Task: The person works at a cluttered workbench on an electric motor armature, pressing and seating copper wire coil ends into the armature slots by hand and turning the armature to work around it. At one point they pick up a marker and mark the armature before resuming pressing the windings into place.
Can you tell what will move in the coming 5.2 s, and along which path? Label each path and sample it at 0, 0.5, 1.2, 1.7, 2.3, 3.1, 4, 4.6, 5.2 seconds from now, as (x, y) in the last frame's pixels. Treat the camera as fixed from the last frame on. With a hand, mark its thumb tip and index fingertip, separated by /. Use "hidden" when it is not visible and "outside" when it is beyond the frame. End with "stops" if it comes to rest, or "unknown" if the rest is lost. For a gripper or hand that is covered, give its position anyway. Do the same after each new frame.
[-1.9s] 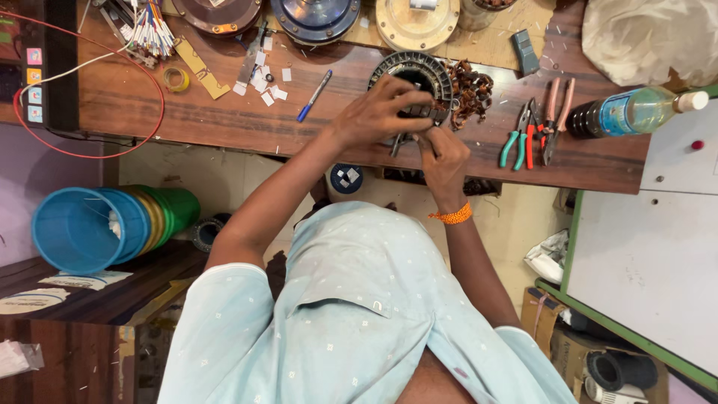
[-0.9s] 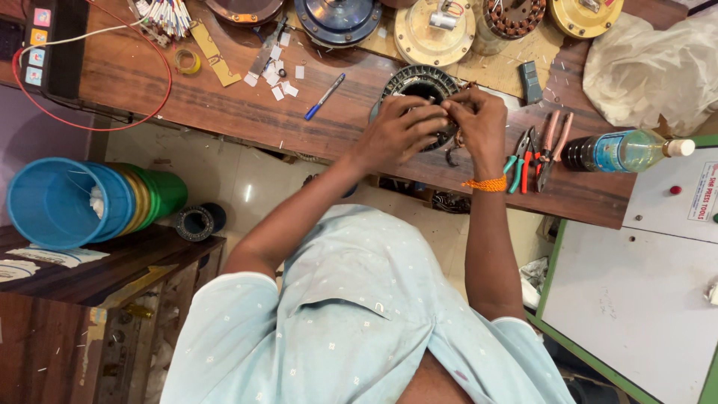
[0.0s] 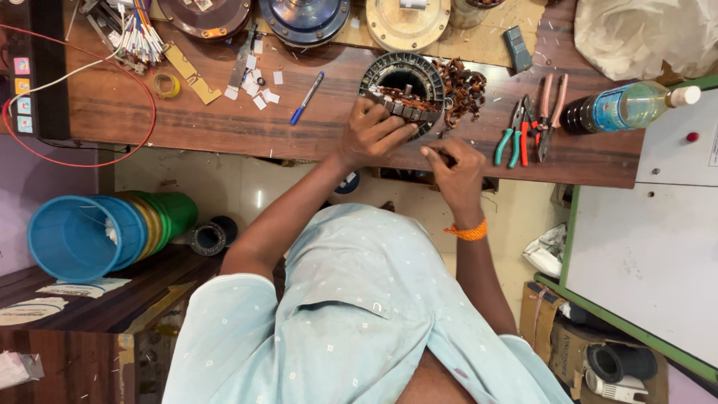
left hand: (406, 133)/(411, 125) (403, 122)/(400, 129) (416, 132)/(425, 79) (400, 128)/(422, 124) (408, 130)/(405, 129) (415, 128)/(425, 78) (409, 139)/(409, 133) (404, 120)/(394, 121) (409, 130)/(423, 98)
right hand: (425, 148)/(431, 146) (416, 90)/(424, 90) (443, 106)/(444, 105) (404, 135)/(409, 131) (421, 108)/(427, 105) (444, 112)/(445, 106) (433, 157)/(439, 152) (423, 84)/(427, 82) (418, 137)/(425, 135)

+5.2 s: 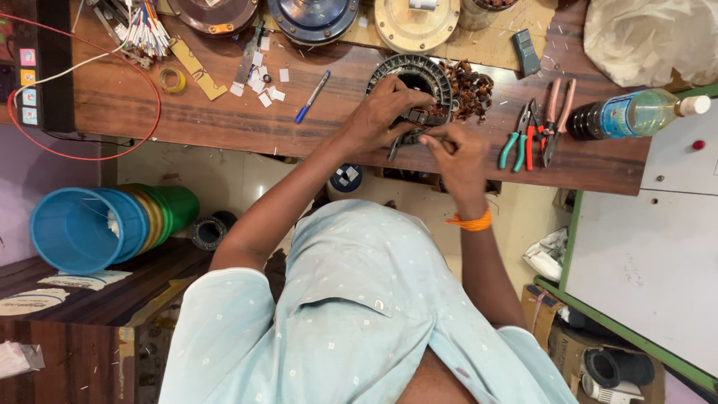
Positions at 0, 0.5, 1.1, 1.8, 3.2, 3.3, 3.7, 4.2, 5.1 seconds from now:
copper-wound motor armature: (417, 114) (414, 107) (411, 101) (418, 111) (404, 104) (403, 103) (412, 105) (417, 115) (409, 100)
left hand: (414, 131)/(430, 98) (413, 136)/(415, 130) (411, 120)/(403, 123) (414, 123)/(428, 94) (404, 126)/(397, 127) (406, 123)/(399, 127) (414, 133)/(421, 119) (413, 129)/(433, 98) (410, 117)/(401, 120)
right hand: (423, 138)/(430, 136) (438, 148)/(444, 144) (424, 83)/(430, 81) (426, 125)/(435, 123) (422, 101)/(428, 96) (421, 93)/(428, 90) (440, 94)/(442, 92) (425, 141)/(428, 133) (423, 87)/(426, 83)

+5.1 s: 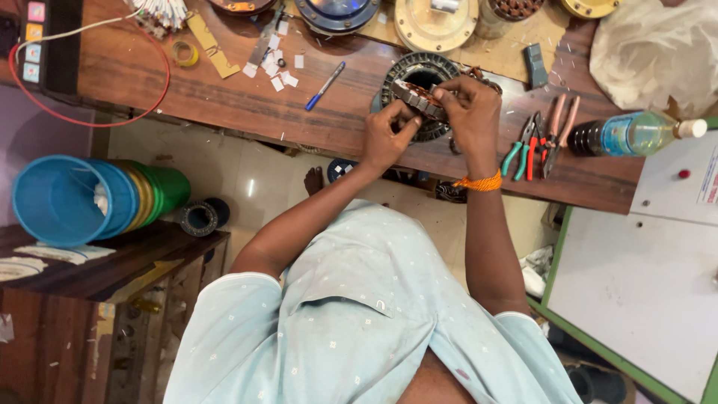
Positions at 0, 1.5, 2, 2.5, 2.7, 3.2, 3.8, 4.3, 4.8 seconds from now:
copper-wound motor armature: (420, 101) (423, 107) (421, 102) (426, 113) (425, 114) (425, 108) (419, 104) (428, 116) (425, 115)
left hand: (418, 117)/(410, 120) (418, 134)/(419, 129) (423, 123)/(415, 118) (420, 127)/(444, 91) (418, 125)/(437, 105) (417, 140)/(423, 131) (426, 120)/(419, 126) (428, 131)/(450, 91) (419, 142)/(436, 133)
right hand: (435, 89)/(438, 85) (436, 153)/(439, 147) (438, 84)/(440, 82) (442, 132)/(445, 132) (422, 137)/(429, 137) (435, 153)/(440, 150) (434, 90)/(438, 88) (456, 124)/(458, 121) (422, 142)/(426, 139)

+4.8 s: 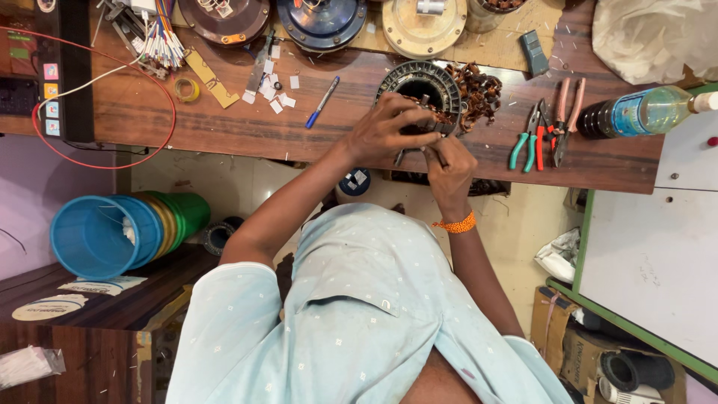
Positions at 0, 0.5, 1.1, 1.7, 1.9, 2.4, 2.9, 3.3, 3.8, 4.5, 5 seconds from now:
left hand: (421, 144)/(436, 135) (415, 136)/(409, 136) (433, 136)/(440, 108) (421, 147)/(435, 134) (421, 144)/(426, 136) (425, 130)/(416, 134) (432, 133)/(447, 89) (420, 138)/(444, 128) (423, 142)/(419, 138) (424, 132)/(439, 95) (414, 130)/(429, 104)
right hand: (424, 145)/(427, 141) (435, 150)/(440, 146) (452, 103)/(455, 100) (424, 145)/(428, 141) (438, 158)/(442, 155) (441, 98)/(445, 95) (458, 124)/(460, 123) (436, 142)/(443, 142) (441, 158)/(447, 155) (440, 98)/(442, 97) (420, 138)/(423, 137)

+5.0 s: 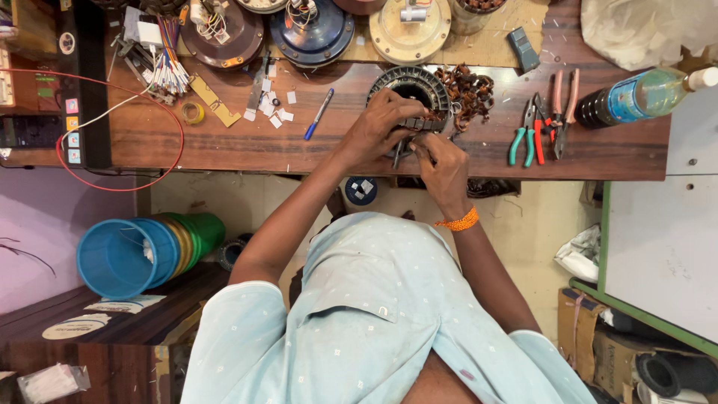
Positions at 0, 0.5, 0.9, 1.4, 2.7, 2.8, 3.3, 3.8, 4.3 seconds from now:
copper-wound motor armature: (415, 120) (413, 116) (408, 110) (405, 108) (411, 119) (402, 118) (416, 123) stops
left hand: (411, 136)/(422, 110) (413, 144)/(412, 138) (412, 128)/(404, 134) (410, 124)/(401, 125) (413, 142)/(408, 141) (406, 138)/(403, 139) (424, 140)/(427, 98) (413, 145)/(427, 126) (412, 163)/(422, 154)
right hand: (417, 144)/(419, 142) (427, 160)/(432, 155) (419, 96)/(425, 93) (412, 84)/(418, 79) (427, 149)/(429, 145) (420, 123)/(424, 118) (438, 110)/(439, 108) (422, 152)/(428, 152) (427, 173)/(430, 169)

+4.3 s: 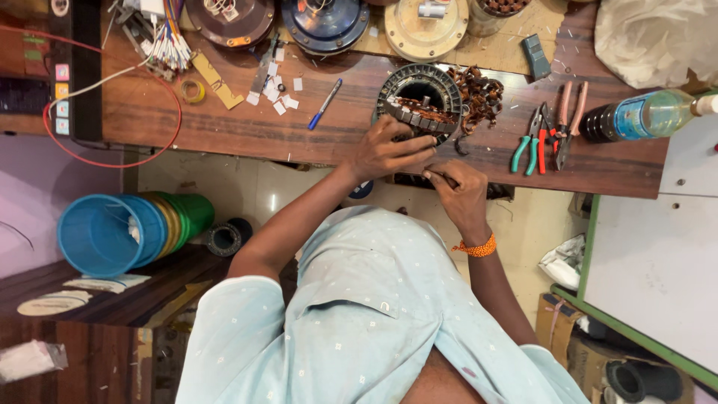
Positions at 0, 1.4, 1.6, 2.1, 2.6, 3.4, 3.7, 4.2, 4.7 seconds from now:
left hand: (415, 160)/(427, 152) (422, 133)/(438, 114) (425, 145)/(435, 137) (424, 142)/(423, 137) (425, 129)/(419, 128) (419, 141)/(436, 136) (429, 148)/(425, 139) (413, 133)/(404, 136) (431, 140)/(440, 76)
right hand: (429, 172)/(432, 167) (432, 141)/(437, 140) (426, 153)/(433, 152) (431, 123)/(438, 119) (439, 97)/(444, 96) (432, 146)/(436, 144) (423, 166)/(428, 163) (436, 103)/(444, 97) (441, 99)/(440, 98)

